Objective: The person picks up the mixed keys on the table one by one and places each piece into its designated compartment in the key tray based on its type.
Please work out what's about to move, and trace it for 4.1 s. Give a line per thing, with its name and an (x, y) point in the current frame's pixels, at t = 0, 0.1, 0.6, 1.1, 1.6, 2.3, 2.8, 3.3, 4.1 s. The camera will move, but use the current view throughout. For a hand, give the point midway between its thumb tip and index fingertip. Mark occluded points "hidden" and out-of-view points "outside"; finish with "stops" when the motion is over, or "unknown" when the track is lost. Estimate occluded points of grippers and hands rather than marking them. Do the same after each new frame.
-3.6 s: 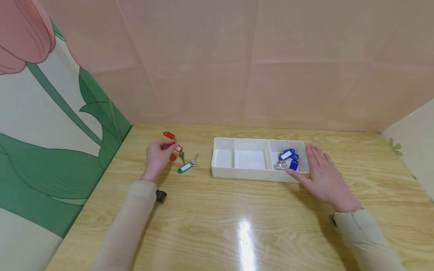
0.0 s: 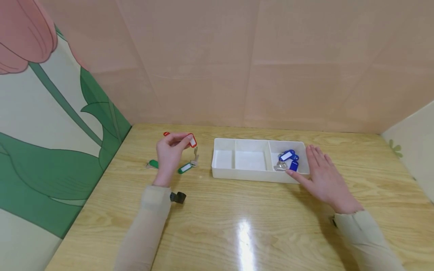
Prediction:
key with red tag: (193, 144) (193, 143) (196, 142) (199, 142) (202, 141) (208, 140) (213, 139) (221, 142) (234, 143)
left hand: (198, 135) (198, 135) (198, 134) (201, 133) (204, 133) (210, 132) (214, 132) (223, 134) (236, 136)

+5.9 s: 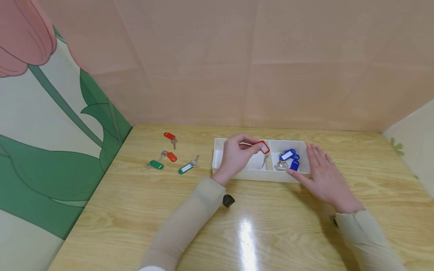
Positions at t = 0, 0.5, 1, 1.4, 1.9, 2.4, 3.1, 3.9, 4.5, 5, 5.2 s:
key with red tag: (265, 151) (265, 150) (255, 157) stops
left hand: (269, 144) (270, 144) (260, 136) (254, 134) (244, 134) (234, 133) (219, 135) (205, 139) (187, 136) (181, 134) (181, 136)

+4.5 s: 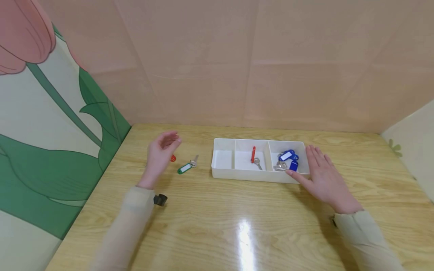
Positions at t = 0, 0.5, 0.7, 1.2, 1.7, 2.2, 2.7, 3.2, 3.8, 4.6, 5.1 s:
key with red tag: (173, 158) (173, 158) (173, 158) (173, 158) (173, 158) (173, 160) (175, 158) (175, 157) (177, 152) (179, 150) (182, 148)
left hand: (187, 136) (180, 134) (180, 136) (179, 141) (178, 149) (181, 157) (183, 158) (184, 160) (184, 154) (187, 149) (191, 146)

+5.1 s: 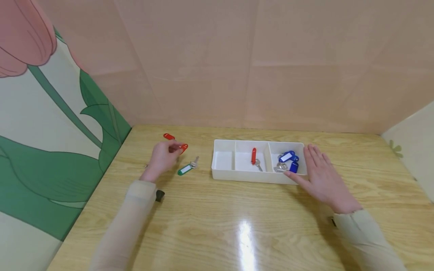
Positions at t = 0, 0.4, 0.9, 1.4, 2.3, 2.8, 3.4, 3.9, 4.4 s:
key with red tag: (182, 149) (184, 149) (184, 148) (188, 148) (190, 144) (192, 143) (198, 142) (209, 143) (220, 145)
left hand: (191, 148) (191, 146) (193, 145) (195, 142) (194, 138) (194, 137) (200, 136) (211, 137) (223, 139)

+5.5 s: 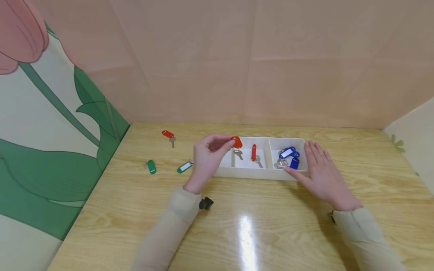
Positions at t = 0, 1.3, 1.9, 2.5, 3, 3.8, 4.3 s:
key with red tag: (237, 146) (243, 147) (243, 153) stops
left hand: (241, 140) (249, 137) (240, 135) (228, 133) (217, 133) (202, 137) (192, 140)

